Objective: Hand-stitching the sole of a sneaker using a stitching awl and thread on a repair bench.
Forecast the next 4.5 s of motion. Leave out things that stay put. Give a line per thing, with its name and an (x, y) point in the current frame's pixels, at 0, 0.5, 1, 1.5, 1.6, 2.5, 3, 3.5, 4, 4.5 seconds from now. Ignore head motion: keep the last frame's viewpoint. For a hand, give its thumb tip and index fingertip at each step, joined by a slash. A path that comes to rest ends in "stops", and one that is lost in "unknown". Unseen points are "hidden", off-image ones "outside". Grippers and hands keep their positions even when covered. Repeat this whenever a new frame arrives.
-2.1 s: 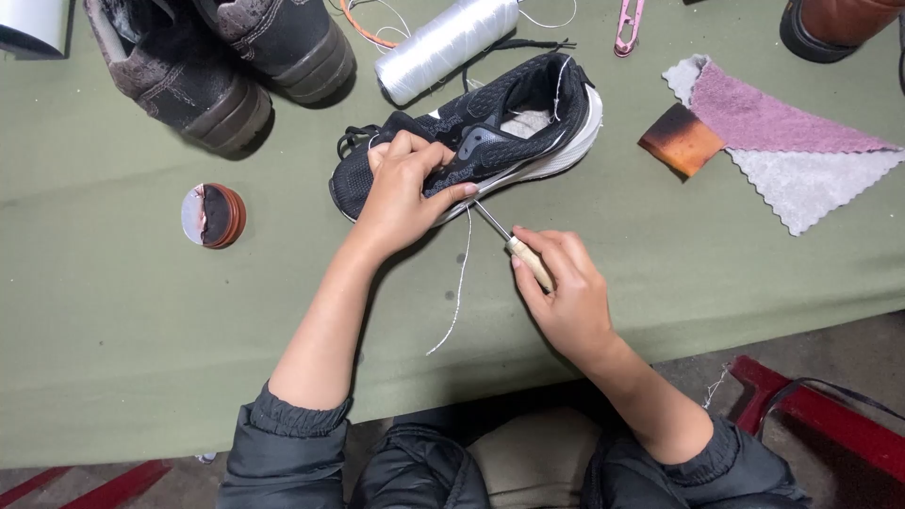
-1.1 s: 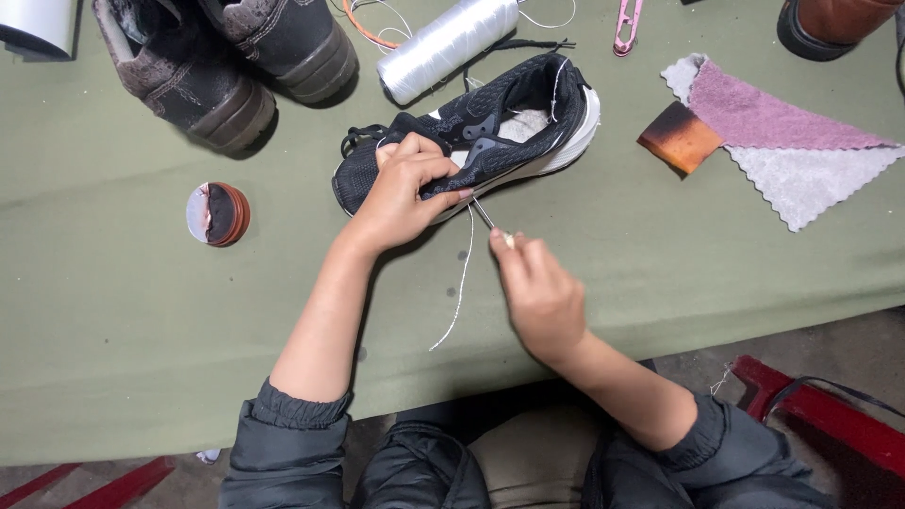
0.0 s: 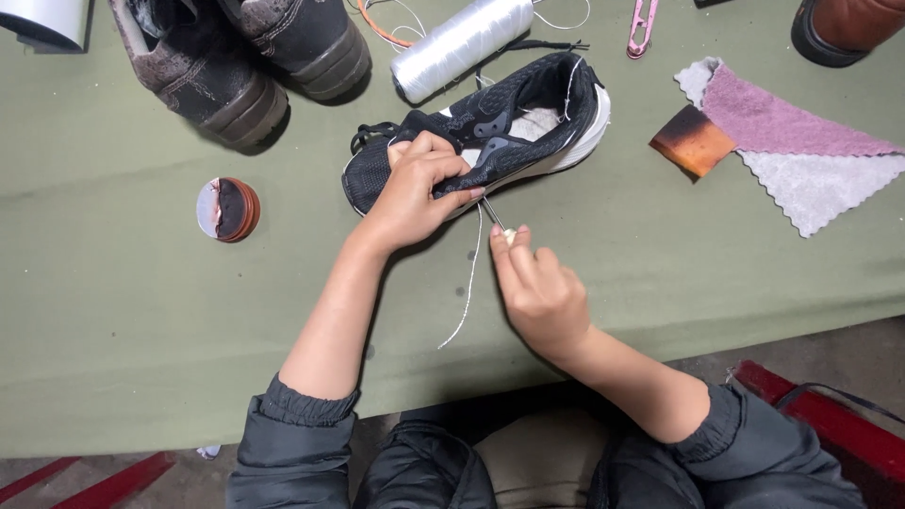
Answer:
black sneaker with white sole: (484, 137) (481, 135) (475, 140) (502, 179) (504, 182) (499, 187) (478, 170) (482, 177) (491, 190) (501, 205)
white stitching thread: (471, 280) (471, 280) (471, 280) (471, 280) (471, 280) (471, 280) (447, 317) (443, 320) (451, 323) (451, 325)
left hand: (479, 195)/(468, 192) (482, 192)/(472, 184) (483, 201)/(470, 182) (474, 285)/(466, 260) (450, 253)/(458, 241) (455, 256)/(445, 257) (440, 247)/(436, 266) (437, 249)/(435, 277) (446, 261)/(438, 271) (435, 251)/(438, 253)
right hand: (512, 241)/(499, 232) (518, 239)/(521, 217) (509, 239)/(511, 223) (543, 260)/(557, 268) (553, 260)/(573, 274) (549, 268)/(563, 270) (528, 253)/(534, 247) (537, 243)/(546, 261) (540, 265)/(543, 259) (559, 248)/(564, 242)

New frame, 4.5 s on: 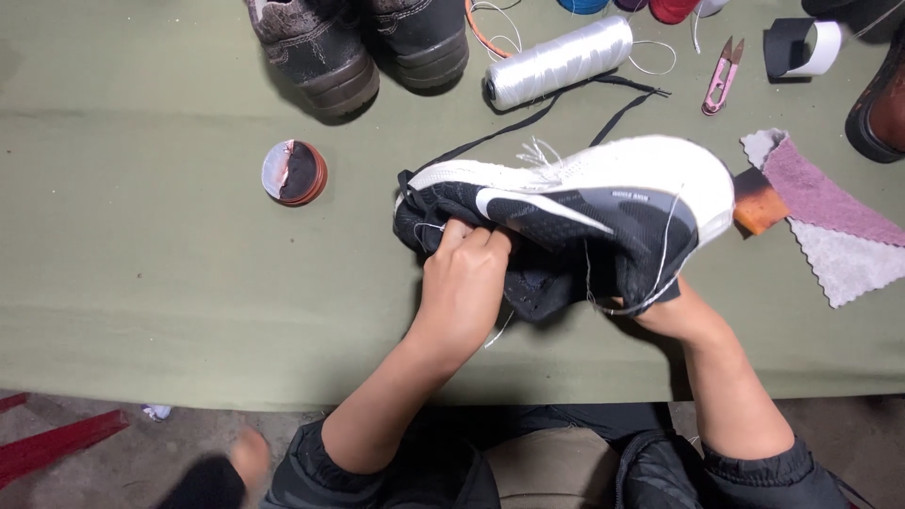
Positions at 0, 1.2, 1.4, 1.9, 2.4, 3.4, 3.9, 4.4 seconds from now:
black sneaker with white sole: (563, 223) (560, 222) (560, 216) (558, 217) (555, 209) (548, 178) (547, 178) (542, 183)
white stitching thread: (501, 329) (507, 326) (506, 325) (510, 324) (520, 305) (535, 303) (536, 305) (534, 311)
left hand: (498, 255)/(499, 257) (512, 241)/(503, 254) (513, 240)/(505, 252) (522, 251)/(513, 262) (523, 244)/(522, 251) (531, 226)/(529, 228) (534, 224)/(532, 226) (520, 236)/(522, 235)
right hand: (604, 275)/(610, 270) (594, 286)/(604, 283) (595, 288)/(604, 287) (589, 288)/(599, 288) (579, 288)/(591, 302) (574, 252)/(582, 253) (569, 262)/(575, 253) (575, 258)/(580, 262)

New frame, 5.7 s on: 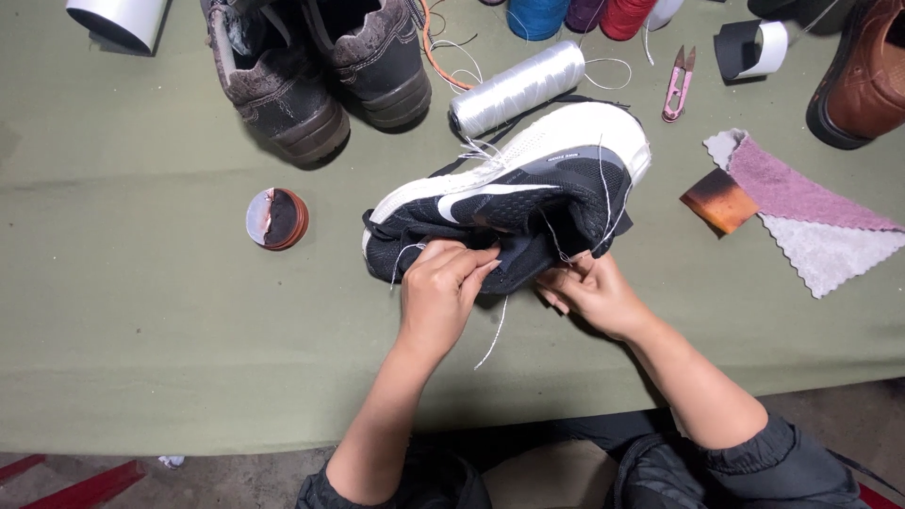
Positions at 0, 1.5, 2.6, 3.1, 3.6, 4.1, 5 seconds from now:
black sneaker with white sole: (506, 198) (507, 187) (499, 180) (495, 177) (508, 179) stops
stitching awl with wooden handle: hidden (542, 263) (528, 247) (523, 250) (538, 263) (536, 268) (528, 266)
white stitching thread: (498, 331) (505, 311) stops
left hand: (492, 262)/(494, 259) (492, 226)/(496, 223) (504, 209)/(498, 221) (484, 206)/(481, 215) (507, 224)/(479, 222) (504, 227)/(486, 211) (513, 218)/(488, 203)
right hand: (542, 278)/(537, 271) (534, 270)/(537, 253) (529, 267)/(521, 246) (534, 268)/(523, 245) (533, 269)/(527, 258) (529, 274)/(531, 259) (524, 272)/(516, 246)

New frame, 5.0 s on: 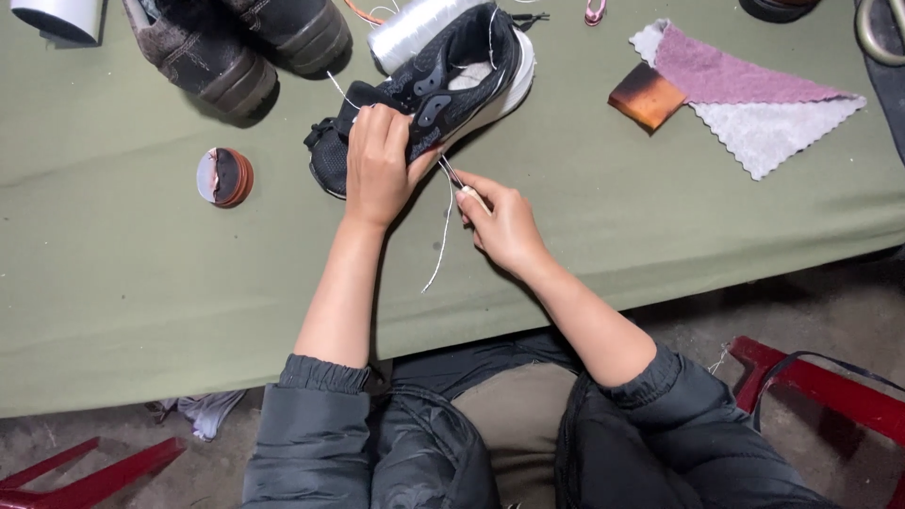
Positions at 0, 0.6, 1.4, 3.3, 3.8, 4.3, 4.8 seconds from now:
black sneaker with white sole: (424, 105) (416, 94) (417, 95) (365, 110) (382, 107) (394, 102) (386, 109)
stitching awl with wooden handle: (467, 192) (480, 213) (508, 175) hidden hidden hidden outside
white stitching thread: (444, 238) (439, 227) (438, 217) stops
left hand: (440, 145)/(408, 129) (435, 136)/(412, 117) (437, 136)/(407, 110) (424, 121)/(407, 100) (429, 122)/(413, 101) (429, 124)/(412, 107) (423, 118)/(407, 104)
right hand: (461, 197)/(453, 175) (476, 221)/(468, 195) (506, 189)/(501, 161) unknown

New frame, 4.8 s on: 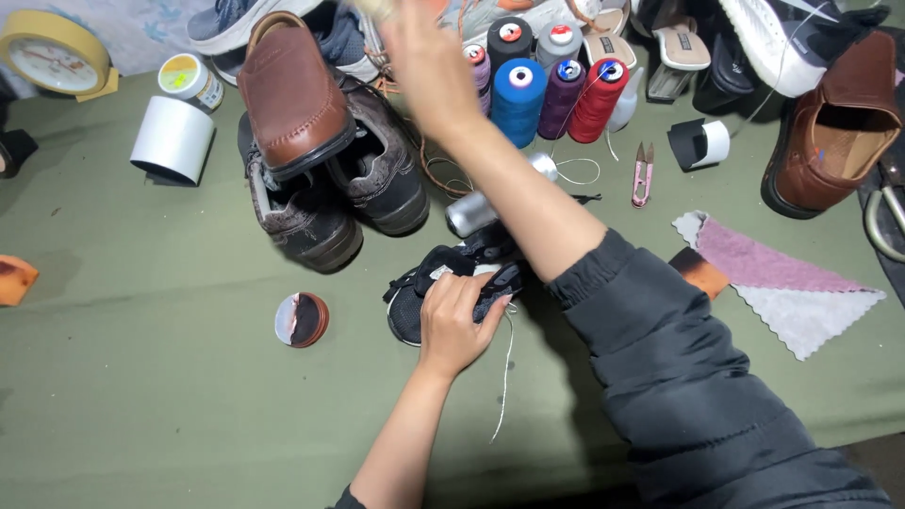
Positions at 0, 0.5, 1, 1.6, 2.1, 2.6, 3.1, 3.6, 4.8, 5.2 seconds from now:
black sneaker with white sole: (471, 280) (488, 266) stops
stitching awl with wooden handle: (373, 7) (617, 56) (633, 333) (572, 318) (574, 314) (558, 315) (562, 318) (553, 325) (548, 333) (639, 305)
white stitching thread: (506, 376) (506, 376) (506, 376) (506, 376) (506, 376) (506, 376) (507, 370) (508, 371) (511, 365) (519, 325)
right hand: (397, 29)/(401, 21) (625, 79)/(611, 89) (652, 378)/(626, 347) (581, 339)/(576, 315) (582, 334)/(575, 311) (568, 333)/(560, 312) (571, 334)/(563, 314) (562, 343)/(553, 320) (554, 354)/(553, 330) (633, 325)/(644, 302)

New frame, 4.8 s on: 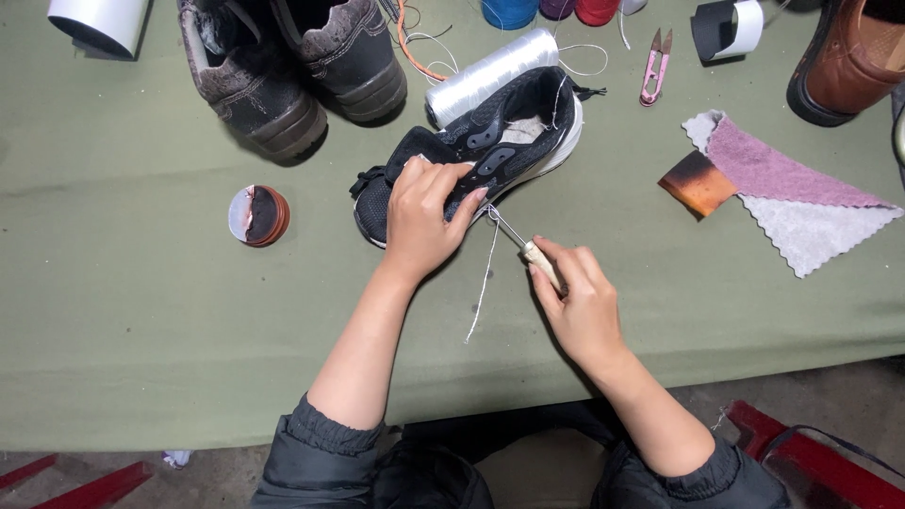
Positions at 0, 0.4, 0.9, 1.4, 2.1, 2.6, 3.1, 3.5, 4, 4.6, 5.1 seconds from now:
stitching awl with wooden handle: (530, 250) (632, 219) (552, 257) (555, 254) (555, 244) (617, 207) stops
white stitching thread: (486, 276) (498, 232) (501, 230) (498, 231) (512, 226) (530, 220) (530, 220) (557, 241) (565, 234) (569, 211) (572, 207)
left hand: (483, 189)/(470, 173) (483, 189)/(470, 173) (483, 188)/(470, 172) (482, 190)/(470, 173) (482, 190)/(471, 174) (480, 191)/(468, 174) (467, 158)/(466, 172) (459, 184)/(472, 173) (454, 195)/(464, 189) (460, 163)/(460, 171) (460, 156)/(460, 164)
right hand: (534, 269)/(536, 243) (623, 236)/(638, 210) (557, 272)/(557, 248) (557, 272)/(560, 249) (558, 259)/(568, 233) (605, 222)/(618, 190) (516, 229)/(520, 195) (510, 236)/(509, 226) (510, 228)/(514, 228) stops

